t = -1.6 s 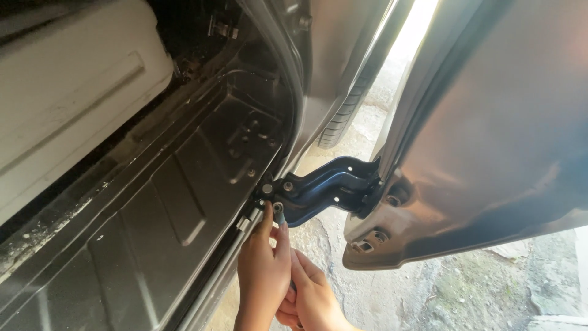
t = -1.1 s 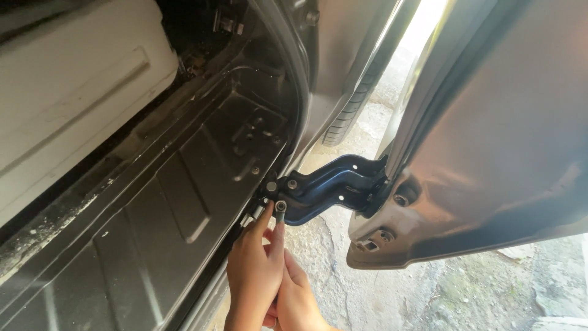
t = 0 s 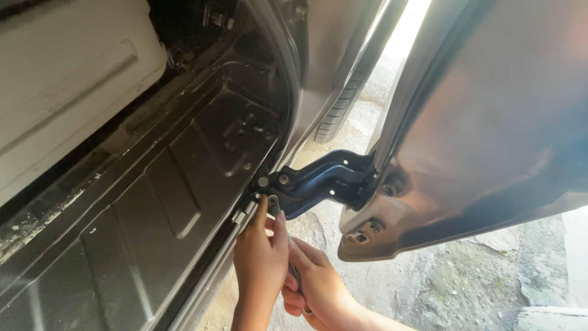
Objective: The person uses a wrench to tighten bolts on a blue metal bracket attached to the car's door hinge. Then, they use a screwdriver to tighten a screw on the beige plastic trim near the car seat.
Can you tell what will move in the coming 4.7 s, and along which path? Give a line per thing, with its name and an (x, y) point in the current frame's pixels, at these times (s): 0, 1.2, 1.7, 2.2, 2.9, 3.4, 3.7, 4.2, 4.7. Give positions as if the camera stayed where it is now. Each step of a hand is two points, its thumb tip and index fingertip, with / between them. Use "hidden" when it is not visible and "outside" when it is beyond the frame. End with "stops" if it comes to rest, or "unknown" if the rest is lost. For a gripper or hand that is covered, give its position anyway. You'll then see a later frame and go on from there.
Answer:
silver box-end wrench: (290, 255) (290, 247) (284, 255) (272, 252) (271, 249) (263, 250) (297, 236) (293, 246) (286, 254)
left hand: (281, 218)/(265, 195) (286, 221)/(265, 196) (282, 221)/(263, 202) (271, 224)/(265, 219) (259, 213)/(272, 210) (232, 221)/(250, 218) (281, 236)/(289, 232) (290, 247)/(300, 246) (275, 228)/(288, 232)
right hand: (286, 239)/(263, 242) (288, 236)/(263, 241) (280, 244)/(264, 258) (270, 238)/(263, 265) (274, 250)/(262, 272) (278, 259)/(268, 276) (303, 248)/(293, 250) (302, 259)/(289, 255) (283, 254)/(271, 254)

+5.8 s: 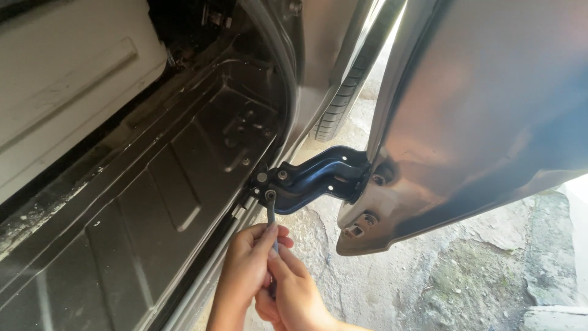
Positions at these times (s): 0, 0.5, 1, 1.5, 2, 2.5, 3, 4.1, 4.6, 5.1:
silver box-end wrench: (275, 246) (279, 237) (276, 243) (289, 237) (279, 241) (267, 240) (269, 244) (267, 245) (259, 244) (282, 239)
left hand: (275, 225)/(287, 236) (279, 218)/(292, 226) (271, 221)/(286, 236) (289, 223)/(305, 234) (276, 229)/(290, 240) (264, 214)/(284, 224) (267, 219)/(286, 227) (269, 222)/(283, 231) (264, 218)/(276, 233) (280, 208)/(298, 221)
right hand: (269, 251)/(259, 257) (274, 240)/(256, 261) (274, 240)/(268, 277) (288, 246)/(277, 270) (280, 244)/(263, 270) (260, 250)/(246, 255) (264, 260)/(253, 258) (261, 262)/(244, 264) (252, 250)/(232, 279) (277, 253)/(266, 255)

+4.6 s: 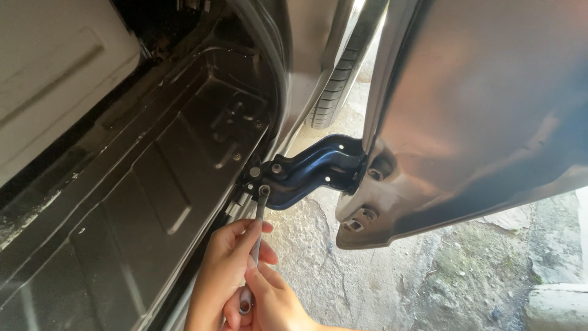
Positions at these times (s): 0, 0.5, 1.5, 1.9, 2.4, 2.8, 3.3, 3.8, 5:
silver box-end wrench: (254, 247) (278, 242) (276, 247) (275, 247) (276, 251) (286, 228) (280, 221) (279, 215) (279, 220)
left hand: (259, 220)/(272, 234) (274, 209)/(295, 222) (271, 215)/(290, 224) (270, 219)/(286, 227) (271, 222)/(288, 229) (281, 210)/(300, 216) (275, 205)/(295, 215) (275, 196)/(294, 207) (278, 199)/(295, 215)
right hand: (248, 254)/(228, 285) (273, 257)/(262, 259) (268, 261)/(271, 282) (266, 260)/(256, 276) (265, 267)/(277, 309) (273, 236)/(275, 251) (271, 235)/(254, 234) (270, 230)/(274, 246) (273, 240)/(265, 233)

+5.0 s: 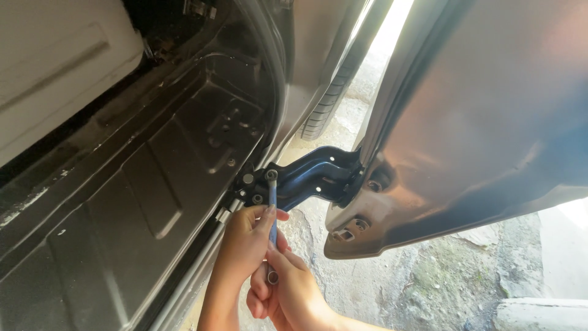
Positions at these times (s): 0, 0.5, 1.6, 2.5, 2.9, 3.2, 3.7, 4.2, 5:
silver box-end wrench: (273, 227) (275, 225) (277, 232) (274, 228) (273, 226) (266, 224) (265, 224) (275, 218) (264, 257)
left hand: (274, 206)/(289, 223) (274, 204)/(289, 220) (278, 213)/(287, 240) (273, 208)/(282, 236) (273, 205)/(283, 231) (267, 205)/(277, 230) (268, 203)/(276, 231) (273, 214)/(289, 234) (263, 241)/(276, 267)
right hand: (266, 247)/(258, 240) (272, 243)/(265, 246) (266, 257)/(255, 268) (261, 250)/(277, 289) (263, 246)/(273, 278) (255, 243)/(247, 243) (252, 243)/(254, 279) (275, 245)/(265, 288) (262, 276)/(243, 294)

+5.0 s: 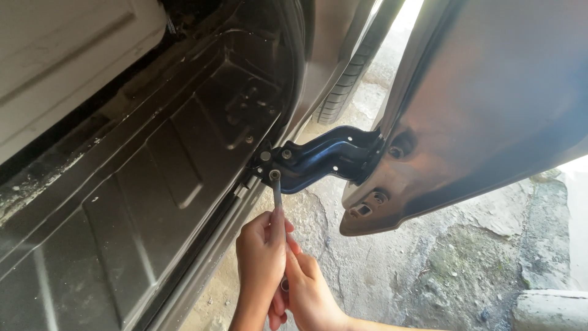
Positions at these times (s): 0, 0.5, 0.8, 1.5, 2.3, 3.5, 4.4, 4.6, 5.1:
silver box-end wrench: (280, 227) (276, 227) (273, 227) (263, 224) (272, 223) (257, 222) (266, 224) (270, 214) (245, 226)
left hand: (280, 211)/(292, 237) (279, 204)/(290, 233) (277, 204)/(286, 232) (268, 202)/(275, 225) (276, 201)/(285, 226) (265, 199)/(272, 219) (268, 202)/(281, 220) (263, 192)/(282, 204) (237, 203)/(258, 202)
right hand: (278, 244)/(260, 261) (270, 246)/(252, 270) (267, 244)/(264, 301) (245, 242)/(240, 236) (262, 243)/(252, 243) (237, 230)/(228, 232) (246, 228)/(243, 233) (254, 220)/(236, 224) (235, 249)/(228, 265)

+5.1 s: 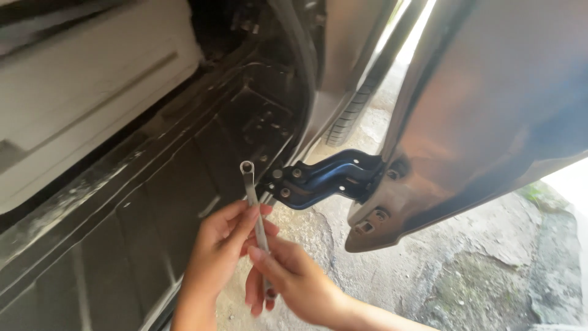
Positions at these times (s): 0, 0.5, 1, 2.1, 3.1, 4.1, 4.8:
silver box-end wrench: (259, 230) (270, 225) (266, 205) (260, 196) (298, 192) (293, 159) (294, 161)
left hand: (254, 209)/(271, 210) (265, 229)/(273, 233) (273, 231)/(279, 214) (253, 238)/(256, 213) (301, 248)/(292, 221) (296, 248)/(294, 224) (301, 252)/(299, 232)
right hand: (251, 248)/(243, 263) (274, 231)/(270, 265) (268, 207)/(255, 215) (258, 201)/(243, 209) (301, 193)/(283, 199) (294, 165)/(289, 143) (296, 164)/(294, 142)

